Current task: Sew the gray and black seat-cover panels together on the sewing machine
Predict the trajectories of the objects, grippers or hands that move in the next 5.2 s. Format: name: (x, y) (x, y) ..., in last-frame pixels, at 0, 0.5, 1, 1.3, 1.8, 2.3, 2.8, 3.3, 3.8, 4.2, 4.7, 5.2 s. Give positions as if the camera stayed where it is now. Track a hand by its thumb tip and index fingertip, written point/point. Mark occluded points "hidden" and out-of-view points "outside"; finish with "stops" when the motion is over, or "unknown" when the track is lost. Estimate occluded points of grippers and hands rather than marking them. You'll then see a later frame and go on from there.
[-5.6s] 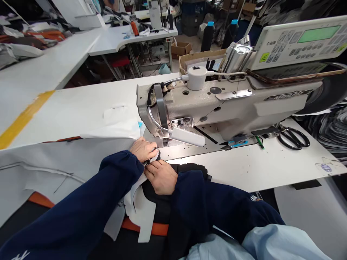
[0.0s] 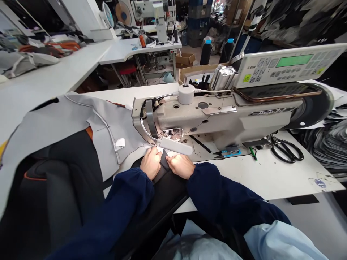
gray and black seat cover: (89, 170) (88, 174) (91, 170) (92, 167) (93, 164) (96, 165) (91, 166) (93, 161) (84, 175) (82, 180) (83, 179) (87, 180)
left hand: (157, 158)/(161, 157) (157, 155)/(161, 156) (152, 151)/(156, 155) (157, 154)/(161, 155) (151, 155)/(160, 154) (150, 150)/(154, 152) (157, 153)/(159, 153) (152, 152)/(159, 153) (153, 155)/(161, 154) (155, 157)/(161, 155) stops
right hand: (168, 161)/(169, 162) (163, 162)/(162, 158) (167, 201)/(158, 177) (164, 162)/(162, 157) (166, 163)/(165, 161) (166, 162)/(166, 161) unknown

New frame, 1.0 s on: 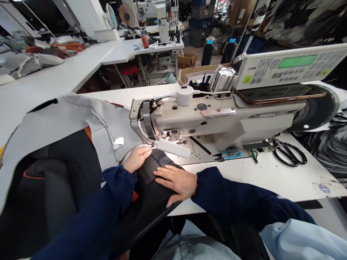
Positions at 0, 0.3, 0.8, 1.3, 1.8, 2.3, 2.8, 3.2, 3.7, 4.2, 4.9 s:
gray and black seat cover: (89, 170) (91, 167) (92, 164) (95, 164) (90, 166) (93, 160) (83, 174) (81, 179) (82, 178) stops
left hand: (151, 151)/(155, 155) (157, 154)/(160, 156) (150, 156)/(159, 154) (149, 150)/(154, 152) (156, 154)/(159, 154) (151, 152)/(159, 153) (152, 156)/(160, 155) (154, 158)/(160, 156) (155, 157)/(160, 157) (155, 157)/(161, 158) (154, 160)/(163, 157)
right hand: (165, 202)/(157, 178) (163, 163)/(162, 157) (165, 164)/(165, 162) (165, 163)/(165, 162) unknown

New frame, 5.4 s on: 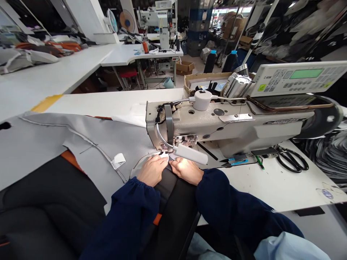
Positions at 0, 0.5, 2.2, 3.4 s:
gray and black seat cover: (87, 184) (91, 181) (92, 172) (100, 150)
left hand: (159, 166)/(168, 162) (163, 161)/(167, 161) (166, 163)/(166, 165) (160, 161)/(165, 161)
right hand: (172, 164)/(172, 166) (172, 163)/(172, 165) (161, 213)/(154, 186) unknown

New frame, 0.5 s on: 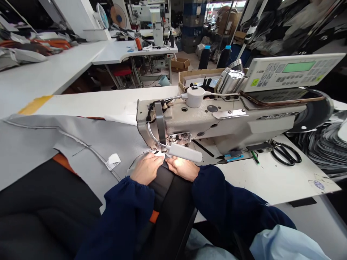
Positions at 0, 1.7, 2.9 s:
gray and black seat cover: (84, 184) (85, 175) (92, 152)
right hand: (168, 162)/(168, 164) (158, 212)/(150, 186) unknown

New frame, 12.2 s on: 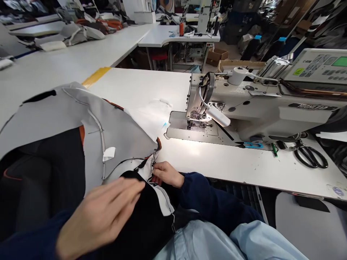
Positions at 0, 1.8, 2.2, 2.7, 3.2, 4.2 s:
gray and black seat cover: (81, 166) (78, 169) (91, 167) (93, 166) (109, 157) (120, 151)
left hand: (131, 203)/(142, 191) (136, 177)/(141, 171) (158, 173)/(158, 167) (158, 151)/(165, 149) (174, 140)/(174, 137) (177, 134)/(173, 128)
right hand: (152, 173)/(153, 177) (144, 148)/(150, 151) (163, 139)/(161, 138) (160, 167)/(159, 167) (177, 149)/(178, 152) (179, 143)/(178, 144)

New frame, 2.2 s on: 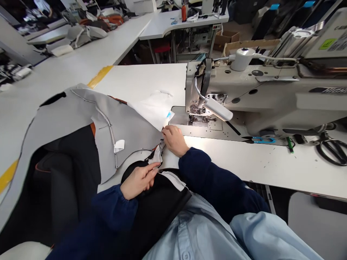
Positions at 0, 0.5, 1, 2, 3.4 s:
gray and black seat cover: (92, 166) (95, 164) (111, 155) (121, 149) (126, 143)
left hand: (156, 171)/(159, 165) (158, 148)/(165, 146) (175, 136)/(174, 133) (178, 130)/(174, 124) (179, 124)/(175, 122)
right hand: (162, 136)/(161, 135) (161, 164)/(161, 164) (178, 146)/(180, 149) (180, 139)/(180, 140) (187, 132)/(185, 135)

